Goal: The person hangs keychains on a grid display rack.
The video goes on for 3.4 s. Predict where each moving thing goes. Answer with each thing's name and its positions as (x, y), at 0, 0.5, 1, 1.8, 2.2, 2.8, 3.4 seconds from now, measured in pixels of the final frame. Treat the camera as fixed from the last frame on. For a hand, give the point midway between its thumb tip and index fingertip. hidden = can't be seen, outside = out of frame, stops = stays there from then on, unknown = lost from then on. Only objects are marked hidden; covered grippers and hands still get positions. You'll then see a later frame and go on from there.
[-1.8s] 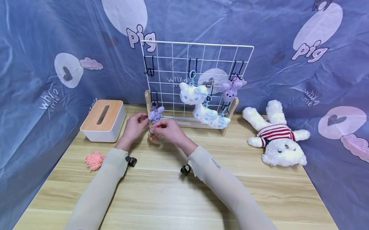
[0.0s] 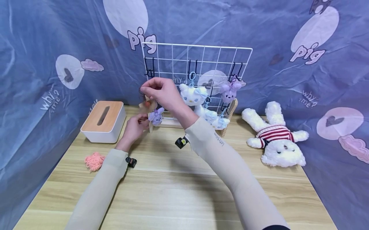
brown plush keychain with orange top: (148, 105) (151, 95) (151, 94) (151, 91) stops
right hand: (144, 89) (147, 74) (148, 71) (151, 69) (153, 70) (154, 70) (161, 75)

